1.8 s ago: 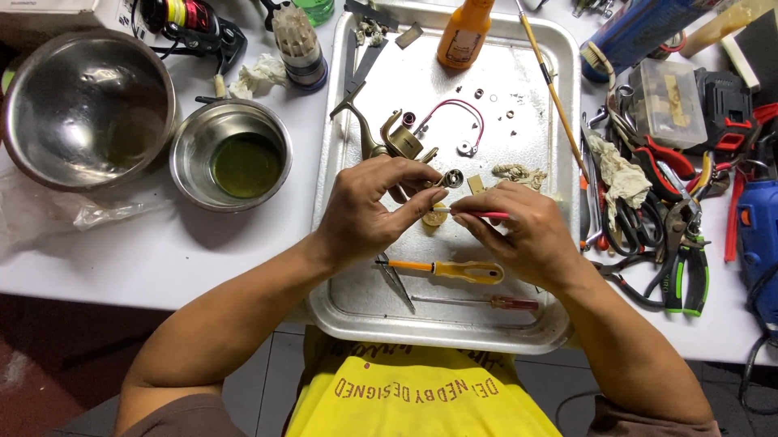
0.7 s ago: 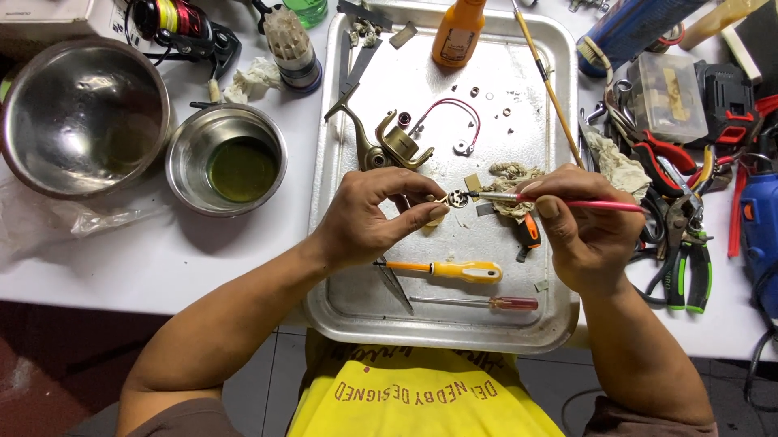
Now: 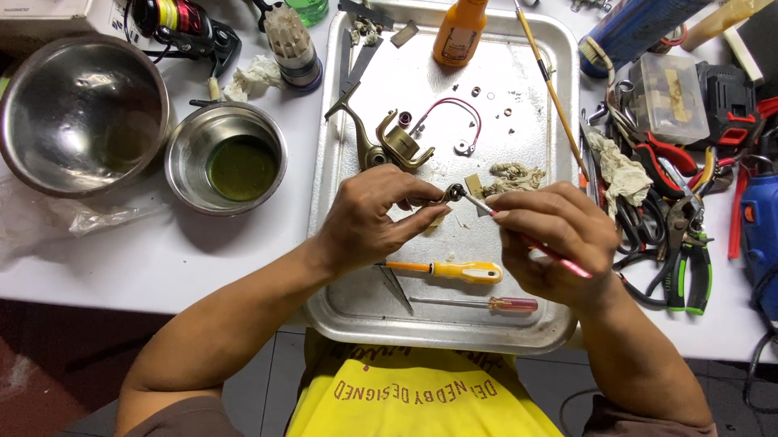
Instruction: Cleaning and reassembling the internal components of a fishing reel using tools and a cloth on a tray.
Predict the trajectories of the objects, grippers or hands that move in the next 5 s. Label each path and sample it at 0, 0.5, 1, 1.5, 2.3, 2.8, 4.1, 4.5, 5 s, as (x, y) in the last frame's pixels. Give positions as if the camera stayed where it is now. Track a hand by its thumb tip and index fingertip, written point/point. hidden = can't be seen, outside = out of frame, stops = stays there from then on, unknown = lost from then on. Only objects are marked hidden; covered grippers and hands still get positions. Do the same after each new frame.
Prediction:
pink-handled paintbrush: (523, 235) (512, 242) (537, 222) (534, 220) (528, 226) (542, 226) (508, 207) (548, 215) (529, 223)
left hand: (445, 209)/(444, 197) (447, 208)/(444, 197) (448, 212)/(448, 199) (447, 211)/(449, 199) (450, 214)/(452, 204) (445, 208)/(449, 198) (434, 190)/(438, 178) (445, 213)/(441, 194) (446, 209)/(447, 198)
right hand: (501, 221)/(493, 219) (496, 224)/(481, 224) (509, 212)/(502, 206) (505, 212)/(502, 205) (501, 218)/(500, 211) (514, 217)/(509, 211) (491, 208)/(482, 200) (530, 214)/(522, 203) (503, 220)/(492, 208)

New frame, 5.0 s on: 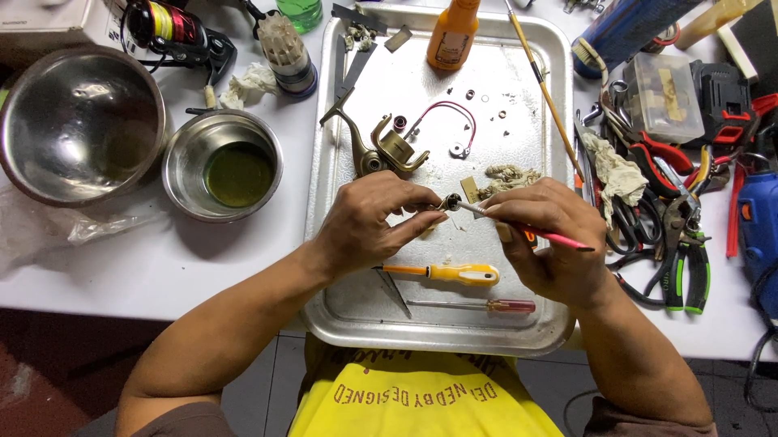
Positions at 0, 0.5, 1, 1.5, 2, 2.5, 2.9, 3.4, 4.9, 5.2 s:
pink-handled paintbrush: (521, 226) (519, 231) (524, 228) (524, 228) (517, 236) (521, 243) (515, 244) (529, 225) (545, 221) (544, 221)
right hand: (496, 223)/(486, 212) (495, 225)/(483, 216) (499, 227)/(489, 218) (497, 226)/(488, 218) (492, 233)/(486, 223) (497, 238)/(491, 226) (492, 237)/(488, 227) (501, 224)/(493, 215) (517, 221)/(507, 215) (520, 219)/(508, 217)

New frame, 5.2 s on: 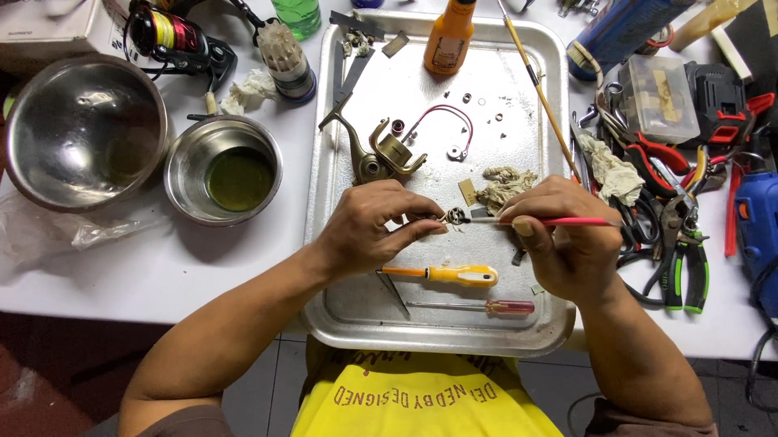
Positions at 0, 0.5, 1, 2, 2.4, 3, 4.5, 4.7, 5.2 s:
pink-handled paintbrush: (539, 221) (543, 220) (537, 212) (507, 212) (524, 218) (531, 199) (527, 192) (537, 197) (498, 253)
small metal reel arm with round end: (450, 217) (450, 217) (450, 212) (434, 186) (440, 195) (447, 206) stops
left hand: (441, 222)/(442, 213) (441, 224)/(443, 214) (439, 221)/(440, 211) (427, 199)/(428, 185) (433, 206)/(434, 196) (437, 217)/(440, 208) stops
right hand: (514, 219)/(503, 217) (522, 219)/(506, 211) (518, 208)/(509, 209) (483, 213)/(480, 208) (502, 214)/(495, 210) (512, 199)/(507, 197) (522, 186)/(508, 192) (533, 190)/(518, 187) (484, 246)/(469, 238)

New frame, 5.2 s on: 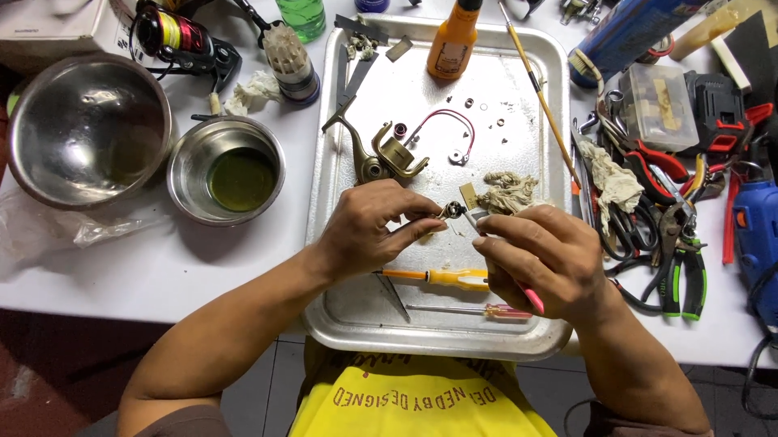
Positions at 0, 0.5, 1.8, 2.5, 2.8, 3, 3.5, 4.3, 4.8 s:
pink-handled paintbrush: (500, 257) (524, 225) (534, 226) (521, 233) (526, 230) (525, 233) (522, 238) (550, 206) (549, 233)
small metal reel arm with round end: (449, 211) (446, 211) (449, 213) (447, 212) (447, 211) (446, 212) (446, 210) (447, 218) (448, 233)
right hand: (486, 250)/(471, 242) (504, 218)/(496, 216) (512, 217)/(505, 216) (496, 225)/(495, 219) (499, 217)/(502, 220) (495, 220)/(506, 232) (508, 225)/(526, 262) (541, 202)/(524, 211) (520, 226)/(527, 258)

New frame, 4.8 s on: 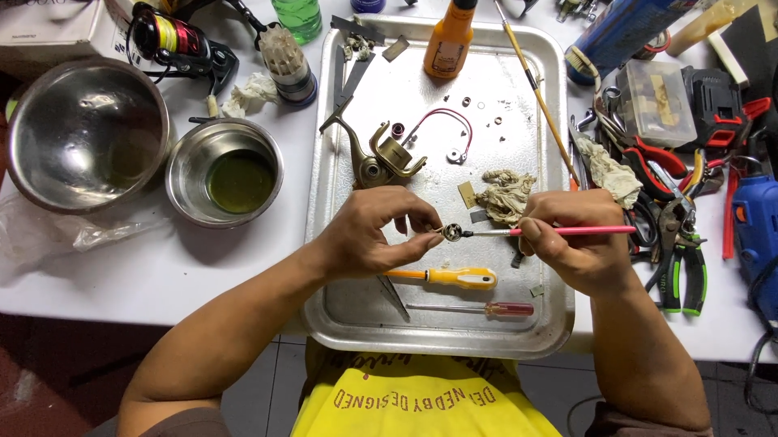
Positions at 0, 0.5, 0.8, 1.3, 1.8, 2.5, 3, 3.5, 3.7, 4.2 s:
pink-handled paintbrush: (548, 231) (538, 240) (534, 240) (529, 245) (528, 247) (546, 234) (538, 239) (537, 241) (531, 240) (518, 253)
right hand: (519, 224)/(526, 256) (509, 232)/(520, 260) (506, 234)/(515, 256) (499, 242)/(501, 243) (500, 241)/(503, 241) (519, 230)/(528, 249) (510, 227)/(519, 249) (509, 227)/(519, 253) (506, 228)/(517, 250) (497, 236)/(513, 254)

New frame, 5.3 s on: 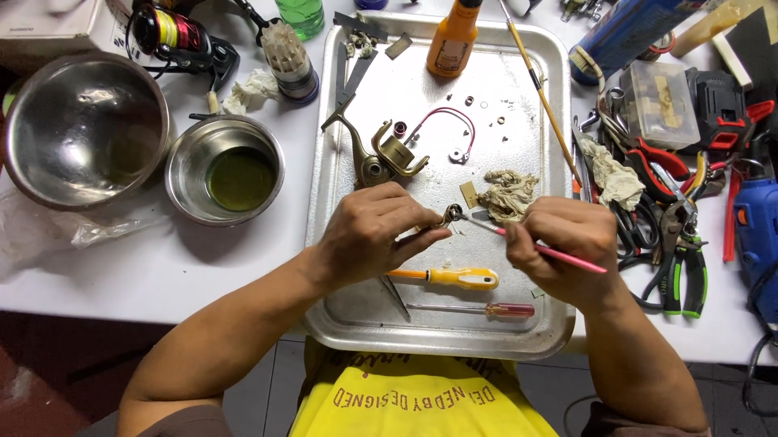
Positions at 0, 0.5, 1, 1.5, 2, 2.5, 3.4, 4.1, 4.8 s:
pink-handled paintbrush: (531, 244) (553, 221) (541, 219) (537, 207) (543, 216) (496, 245) (514, 223) (476, 225) (511, 214)
small metal reel arm with round end: (449, 215) (450, 216) (445, 220) (441, 224) (430, 226) (432, 268) (452, 221) (421, 193) (423, 200)
left hand: (446, 229)/(439, 225) (447, 231)/(442, 217) (436, 221)/(448, 205) (435, 218)/(454, 199) (430, 221)/(439, 159) (439, 259)/(455, 191) (444, 222)/(443, 209) (420, 193)/(409, 188) (421, 197)/(407, 197)
right hand: (512, 224)/(525, 256) (532, 210)/(537, 227) (534, 216)/(518, 206) (532, 205)/(502, 169) (515, 219)/(493, 175) (453, 256)/(442, 244) (457, 233)/(458, 209) (459, 228)/(454, 218) (491, 218)/(488, 211)

